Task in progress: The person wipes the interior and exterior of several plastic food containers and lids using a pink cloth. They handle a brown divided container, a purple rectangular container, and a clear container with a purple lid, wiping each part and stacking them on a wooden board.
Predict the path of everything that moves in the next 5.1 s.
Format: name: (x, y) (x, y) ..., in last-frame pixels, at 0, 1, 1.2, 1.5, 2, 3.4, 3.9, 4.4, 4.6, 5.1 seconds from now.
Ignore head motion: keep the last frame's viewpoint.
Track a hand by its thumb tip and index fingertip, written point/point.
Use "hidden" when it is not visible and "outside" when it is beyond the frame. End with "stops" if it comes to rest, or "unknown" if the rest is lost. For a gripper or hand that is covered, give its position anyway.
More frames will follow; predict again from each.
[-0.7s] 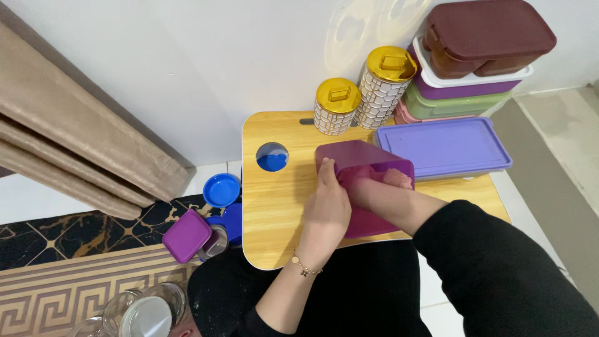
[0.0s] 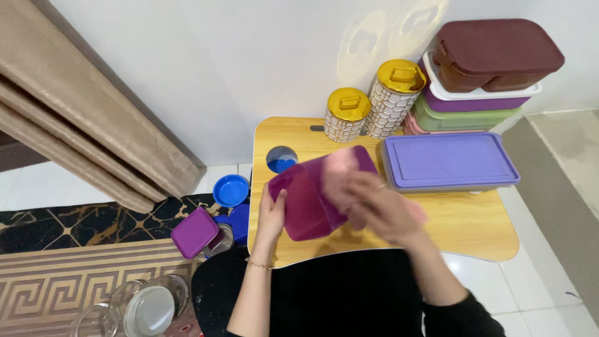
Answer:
tall purple plastic container: (318, 193) (323, 199) (321, 192) (330, 167) (363, 141) stops
pink cloth: (360, 187) (361, 156) (359, 205) (379, 202) (351, 234) (344, 211) (343, 209) (332, 206) (311, 195) (335, 232)
square purple lid: (195, 232) (195, 232) (195, 232) (195, 232) (195, 232) (203, 189) (280, 201) (280, 209) (283, 202) (291, 210)
left hand: (281, 188)/(282, 178) (269, 196)/(270, 195) (269, 195)/(270, 194) (297, 186)/(287, 163) (280, 179)/(283, 168) (190, 212)/(190, 216) (283, 220)/(257, 203) (297, 227)/(255, 204) (302, 227)/(257, 204) (300, 232)/(259, 200)
right hand: (356, 208)/(347, 187) (363, 161)/(353, 156) (365, 172)/(355, 172) (371, 205)/(374, 191) (323, 239)/(330, 224) (314, 213)/(318, 195) (320, 213)/(319, 200) (281, 196)/(275, 193) (301, 195)/(300, 186) (334, 210)/(327, 208)

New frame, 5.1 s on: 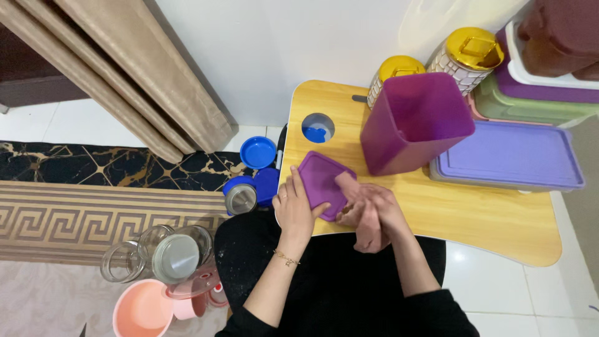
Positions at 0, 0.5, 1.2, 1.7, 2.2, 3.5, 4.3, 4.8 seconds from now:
pink cloth: (363, 213) (385, 218) (332, 207) (350, 212) (352, 214) (374, 216) (340, 216) (338, 200)
left hand: (328, 208)/(291, 169) (322, 215)/(329, 201) (322, 224)/(299, 180) (324, 218)/(304, 177) (324, 221)/(303, 180) (322, 203)/(331, 196) (323, 225)/(328, 215) (326, 214)/(320, 215)
right hand: (366, 190)/(358, 187) (405, 200)/(393, 195) (318, 190)/(309, 183) (350, 204)/(345, 193) (352, 219)/(344, 201) (381, 214)/(382, 210) (311, 201)/(305, 197) (323, 174)/(317, 163)

